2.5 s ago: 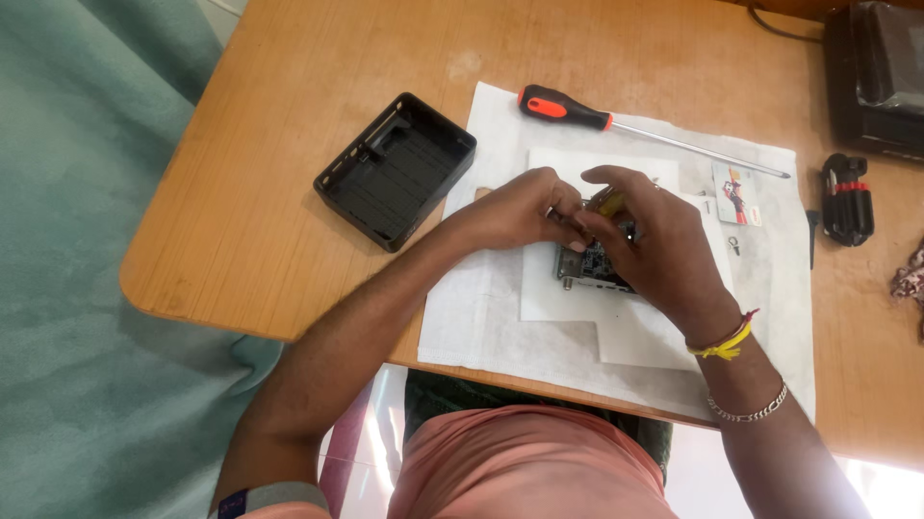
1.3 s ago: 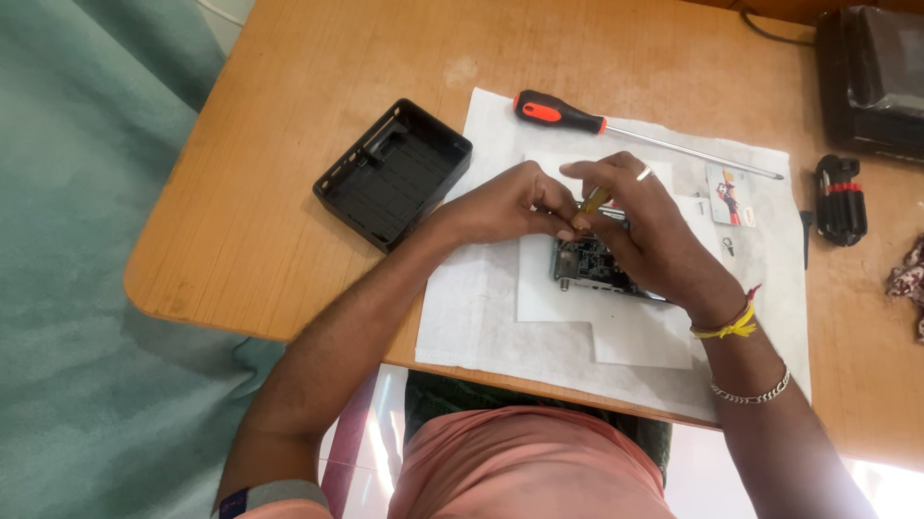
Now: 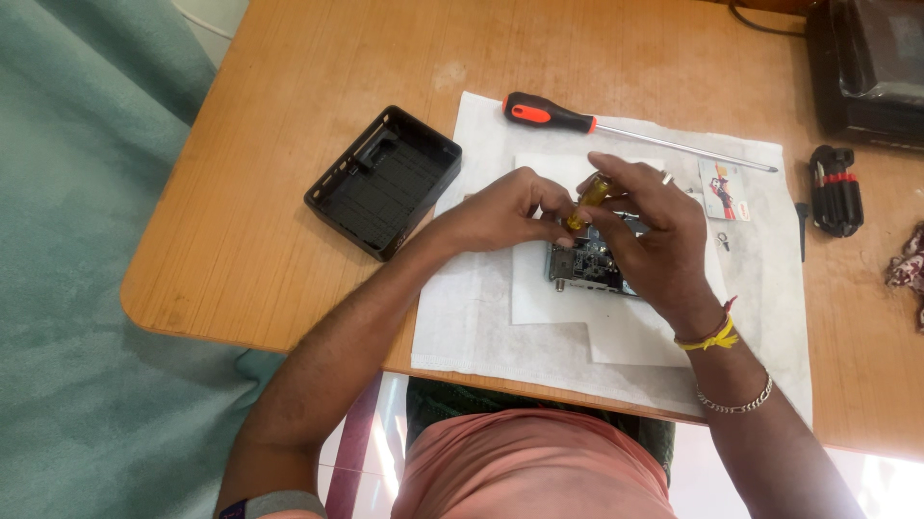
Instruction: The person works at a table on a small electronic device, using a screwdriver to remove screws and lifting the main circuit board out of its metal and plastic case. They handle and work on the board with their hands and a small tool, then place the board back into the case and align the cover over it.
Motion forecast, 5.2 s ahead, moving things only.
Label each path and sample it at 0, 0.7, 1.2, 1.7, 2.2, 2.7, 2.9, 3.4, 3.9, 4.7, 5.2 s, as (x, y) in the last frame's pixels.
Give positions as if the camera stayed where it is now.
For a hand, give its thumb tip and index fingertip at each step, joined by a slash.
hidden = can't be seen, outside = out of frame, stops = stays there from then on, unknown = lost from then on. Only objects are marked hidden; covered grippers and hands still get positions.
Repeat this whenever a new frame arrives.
yellow-handled screwdriver: (588, 203) (600, 204) (608, 200) (634, 190) (707, 168) (786, 166) (768, 167) (734, 249) (718, 263) stops
circuit board: (598, 261) (599, 261) (598, 260) (606, 258) (617, 257) stops
left hand: (570, 247)/(573, 234) (571, 244)/(568, 235) (567, 236)/(575, 224) (564, 244)/(573, 226) (565, 223)/(562, 220) (547, 242)/(550, 233) (570, 205)/(574, 198) (636, 177)/(642, 173) (607, 227)/(591, 197) (529, 301)/(576, 190) (542, 211)/(529, 157)
right hand: (583, 211)/(588, 156) (588, 213)/(594, 161) (594, 208)/(609, 153) (621, 192)/(649, 136) (686, 162)/(721, 111) (756, 150)/(799, 109) (734, 172)/(742, 142) (699, 224)/(707, 199) (701, 224)/(705, 211) (670, 268)/(669, 211) (671, 264)/(665, 207)

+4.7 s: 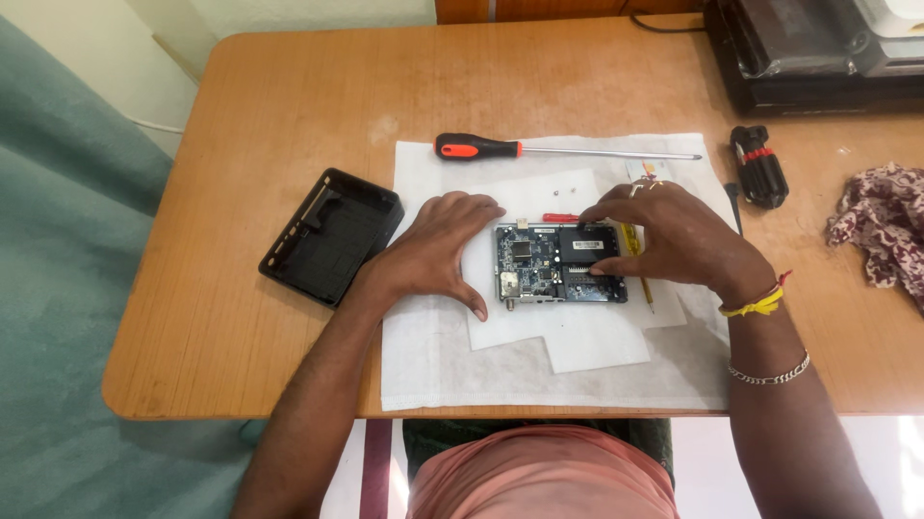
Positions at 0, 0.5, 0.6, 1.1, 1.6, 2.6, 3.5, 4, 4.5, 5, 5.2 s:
left hand: (479, 326)/(502, 212) (478, 237)/(456, 189) (484, 225)/(455, 189) (478, 220)/(456, 180) (475, 215)/(457, 171) (495, 334)/(511, 220) (496, 329)/(514, 218) (494, 325)/(512, 216) (507, 308)/(505, 234) (506, 271)/(501, 248) (508, 271)/(502, 250)
right hand: (598, 270)/(586, 218) (600, 266)/(584, 214) (600, 267)/(585, 218) (601, 267)/(585, 219) (597, 269)/(580, 216) (593, 271)/(578, 219) (589, 270)/(576, 219) (608, 214)/(603, 198) (593, 268)/(585, 227) stops

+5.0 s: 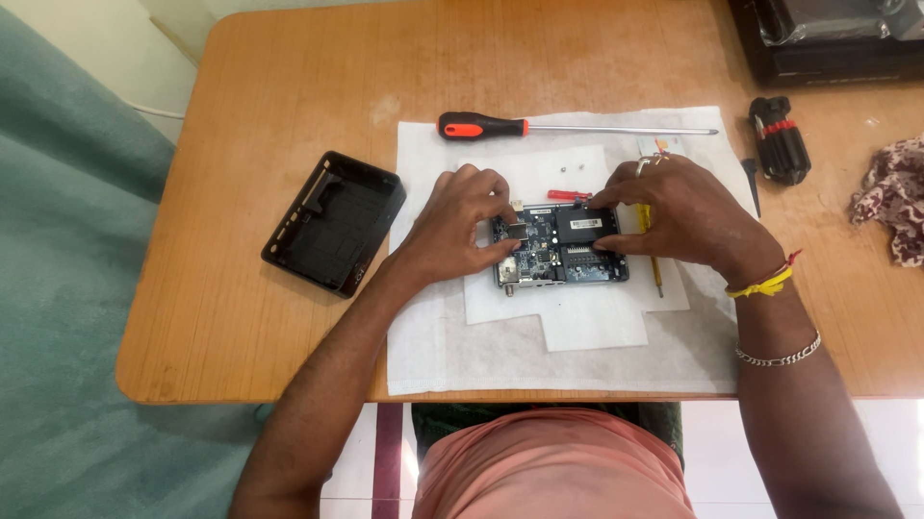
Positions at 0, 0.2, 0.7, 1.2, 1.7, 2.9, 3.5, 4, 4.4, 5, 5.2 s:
left hand: (513, 253)/(507, 230) (515, 253)/(509, 231) (516, 252)/(508, 234) (514, 252)/(508, 232) (518, 241)/(518, 217) (517, 242)/(516, 222) (519, 244)/(519, 214) (518, 245)/(520, 217) (518, 265)/(515, 200) (497, 291)/(509, 185) (498, 291)/(508, 185)

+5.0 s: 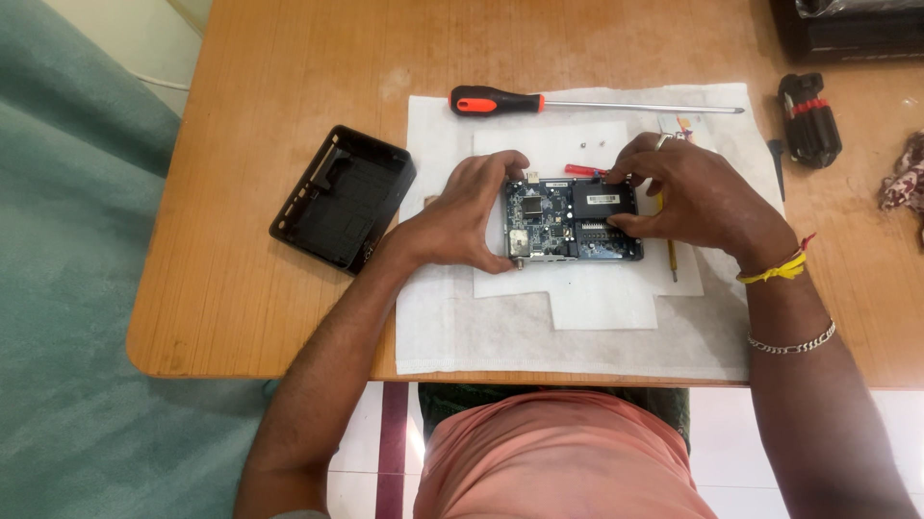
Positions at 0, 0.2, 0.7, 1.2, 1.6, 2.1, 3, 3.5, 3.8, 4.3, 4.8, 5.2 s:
circuit board: (573, 221) (574, 220) (572, 218) (575, 215) (573, 199) (543, 168) (546, 184) (545, 182) (544, 181) (547, 172) (548, 176) (565, 169)
vented metal base plate: hidden hidden hidden hidden (548, 240) (501, 196) (499, 178) (501, 186) (501, 185) (519, 189) (518, 195) (513, 182)
left hand: (509, 271)/(524, 163) (510, 272)/(523, 162) (510, 271)/(521, 161) (510, 267)/(523, 165) (512, 245)/(517, 128) (524, 227)/(514, 136) (551, 251)/(551, 118) (547, 250)/(552, 122) (545, 248)/(550, 123) (546, 228)/(536, 120) (548, 239)/(550, 126) (535, 233)/(523, 137)
right hand: (616, 225)/(610, 180) (617, 226)/(611, 180) (616, 226)/(615, 182) (617, 223)/(616, 175) (620, 211)/(628, 167) (588, 196)/(605, 151) (578, 210)/(579, 157) (580, 207)/(586, 161) (577, 207)/(583, 162) (579, 200)/(586, 158) (580, 204)/(584, 165) (596, 191)/(603, 150)

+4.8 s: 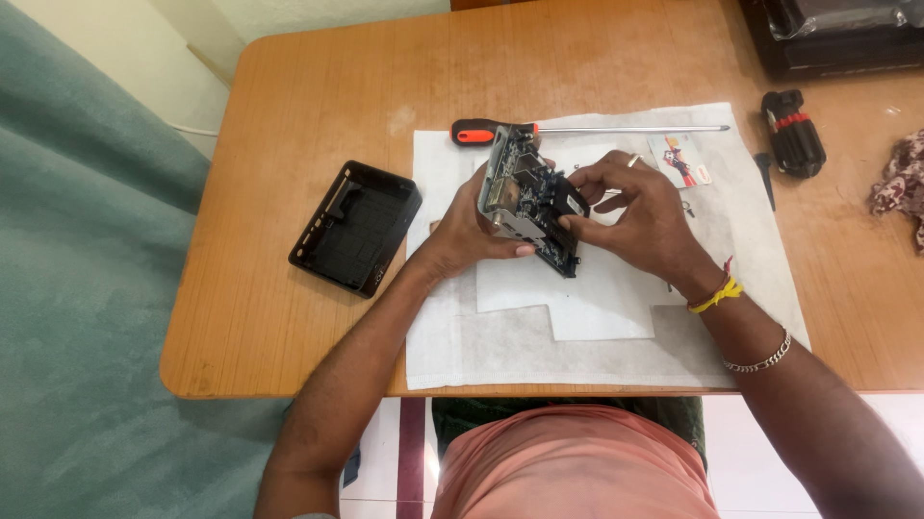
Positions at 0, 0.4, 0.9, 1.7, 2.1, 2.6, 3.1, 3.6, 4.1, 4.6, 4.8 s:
circuit board: (536, 199) (551, 192) (622, 123) (552, 210) (550, 220) (549, 244) stops
vented metal base plate: (508, 218) (506, 206) (525, 205) (342, 232) (346, 233) stops
small black brush: (765, 177) (765, 177) (765, 177) (765, 177) (765, 177) (765, 177) (765, 177) (765, 177) (768, 161) (791, 171) (606, 161)
left hand: (537, 257)/(534, 153) (527, 253)/(513, 165) (528, 252)/(498, 129) (380, 254)/(276, 222) (373, 270)/(273, 247) (380, 278)/(288, 255) (484, 256)/(454, 209) (510, 191)/(501, 189) (506, 196)/(499, 193) (505, 194)/(502, 192) (526, 210)/(521, 173)
right hand: (566, 223)/(568, 187) (580, 210)/(584, 173) (629, 158)/(639, 128) (581, 221)/(580, 188) (575, 230)/(575, 192) (573, 250)/(573, 213) (576, 255)/(574, 218) (778, 163)/(786, 162) (784, 165)/(803, 185) (797, 165)/(805, 174) (627, 179)/(631, 171)

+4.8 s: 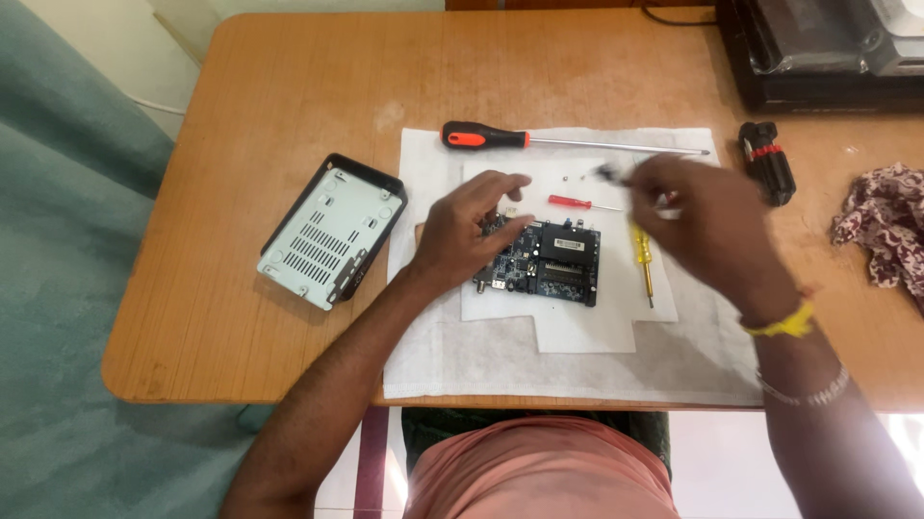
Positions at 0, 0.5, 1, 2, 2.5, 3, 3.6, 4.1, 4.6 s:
circuit board: (539, 259) (539, 259) (539, 259) (539, 259) (542, 261) (543, 246) (562, 208) stops
small black brush: (621, 179) (552, 215) (554, 211) (605, 206) (615, 217) (620, 214) (653, 179) (692, 137) (577, 159)
left hand: (529, 221)/(526, 182) (543, 231)/(539, 208) (540, 220)/(528, 219) (503, 209)/(495, 204) (507, 223)/(505, 217) (510, 202)/(510, 190) (504, 196)/(509, 177) (506, 199)/(512, 187) (508, 205)/(514, 195)
right hand: (632, 198)/(637, 190) (561, 224)/(565, 215) (565, 222)/(565, 207) (595, 210)/(598, 207) (593, 229)/(595, 226) (601, 245)/(595, 217) (621, 193)/(619, 171) (681, 135)/(663, 135) (590, 155)/(588, 145)

